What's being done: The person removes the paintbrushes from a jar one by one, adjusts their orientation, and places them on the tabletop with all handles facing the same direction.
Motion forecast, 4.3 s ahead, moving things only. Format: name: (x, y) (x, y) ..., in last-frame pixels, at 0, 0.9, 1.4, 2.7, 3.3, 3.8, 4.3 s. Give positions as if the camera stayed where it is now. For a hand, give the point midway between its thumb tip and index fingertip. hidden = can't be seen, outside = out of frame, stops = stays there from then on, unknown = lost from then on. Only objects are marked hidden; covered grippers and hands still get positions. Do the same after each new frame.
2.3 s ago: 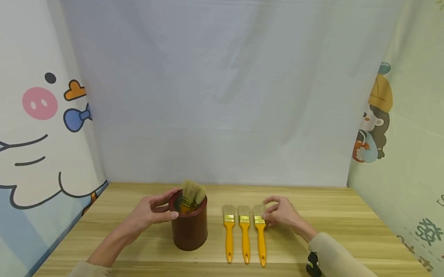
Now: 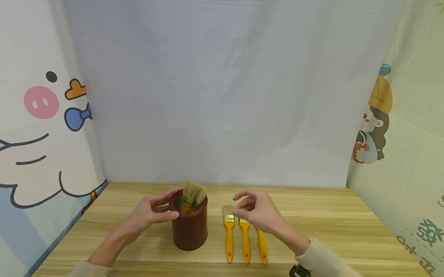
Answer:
right hand: (229, 203) (193, 192) (187, 189) (186, 192) (181, 192) (180, 193) (184, 190)

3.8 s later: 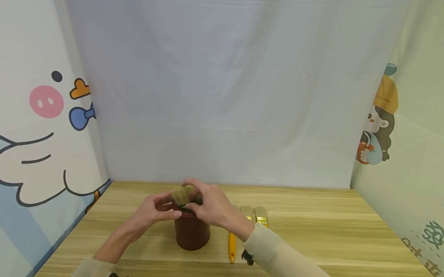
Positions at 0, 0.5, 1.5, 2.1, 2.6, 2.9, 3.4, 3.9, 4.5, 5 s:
wide yellow-handled paintbrush: (185, 210) (187, 210) (197, 197) (215, 176) (240, 194) (258, 207) (275, 222) (281, 232) stops
right hand: (183, 193) (187, 190) (198, 171) (220, 152) (241, 167) (255, 179) (271, 191) (274, 202) (275, 208) (273, 207)

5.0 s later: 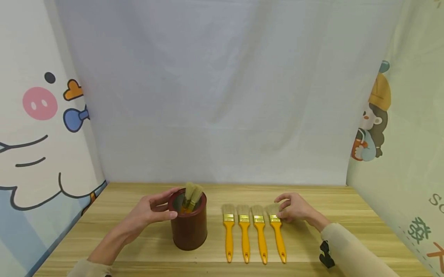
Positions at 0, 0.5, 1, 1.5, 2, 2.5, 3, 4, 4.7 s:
right hand: (270, 206) (269, 206) (270, 206) (273, 203) (262, 203) (237, 207) (211, 198) (186, 188) (180, 189)

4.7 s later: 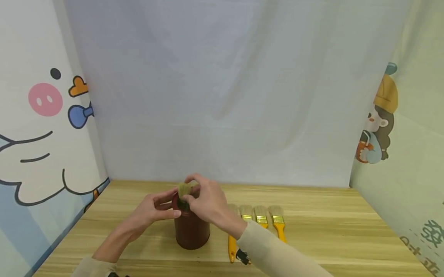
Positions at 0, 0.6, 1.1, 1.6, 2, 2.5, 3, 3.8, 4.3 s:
narrow yellow-handled paintbrush: (185, 209) (185, 209) (185, 208) (185, 208) (186, 203) (191, 194) (197, 182) (235, 177) (260, 195)
right hand: (183, 188) (183, 191) (181, 189) (181, 188) (186, 182) (192, 173) (200, 161) (240, 158) (263, 174)

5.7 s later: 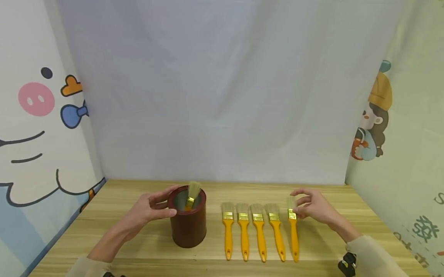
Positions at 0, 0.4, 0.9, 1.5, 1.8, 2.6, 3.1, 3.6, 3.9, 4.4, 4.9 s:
right hand: (285, 199) (283, 203) (283, 205) (282, 206) (282, 206) (281, 202) (256, 202) (225, 203) (211, 197) (199, 189) (194, 187)

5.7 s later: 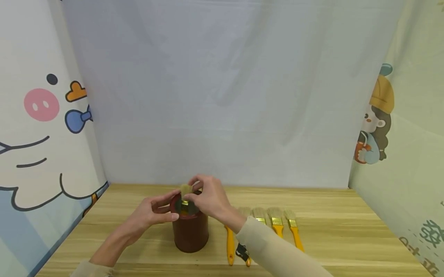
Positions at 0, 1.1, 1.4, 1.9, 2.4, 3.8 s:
narrow yellow-handled paintbrush: (185, 212) (186, 213) (185, 213) (187, 213) (190, 207) (200, 176)
right hand: (185, 188) (182, 193) (183, 192) (183, 192) (186, 185) (199, 153)

